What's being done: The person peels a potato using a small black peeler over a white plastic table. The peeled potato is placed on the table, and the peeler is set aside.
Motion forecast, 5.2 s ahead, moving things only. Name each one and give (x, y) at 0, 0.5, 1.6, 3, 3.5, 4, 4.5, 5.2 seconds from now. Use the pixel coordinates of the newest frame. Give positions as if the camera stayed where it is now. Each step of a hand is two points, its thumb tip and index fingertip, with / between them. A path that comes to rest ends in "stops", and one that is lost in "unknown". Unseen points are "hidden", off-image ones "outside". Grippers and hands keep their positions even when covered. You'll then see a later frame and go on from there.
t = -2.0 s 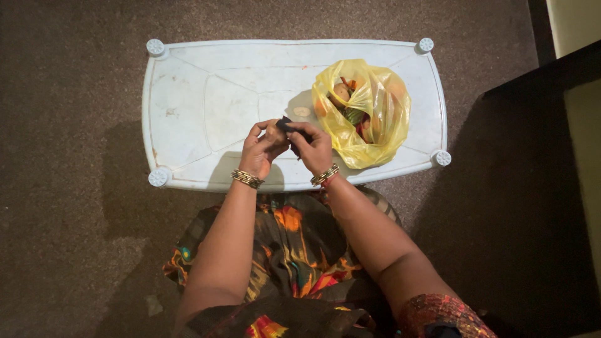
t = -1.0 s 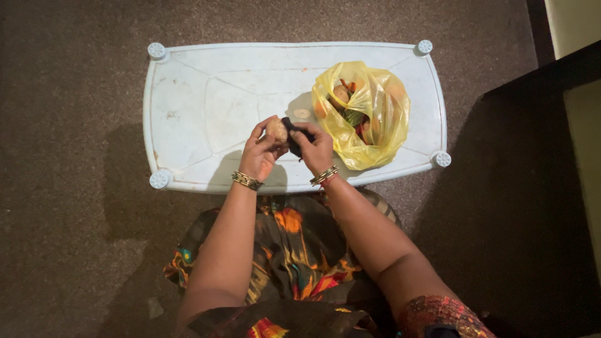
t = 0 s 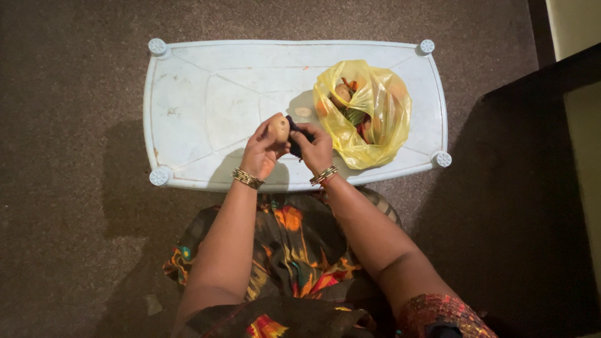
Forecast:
left hand: (272, 129)/(277, 117) (270, 130)/(274, 117) (270, 129)/(278, 118) (250, 122)/(269, 116) (259, 122)/(272, 117) (277, 133)/(281, 125) (273, 129)/(281, 122) (269, 127)/(276, 119)
right hand: (293, 133)/(293, 129) (292, 134)/(294, 129) (293, 133)/(293, 128) (306, 122)/(297, 120) (304, 125)/(303, 121) (298, 130)/(296, 122) (297, 129)/(295, 123) (292, 134)/(291, 127)

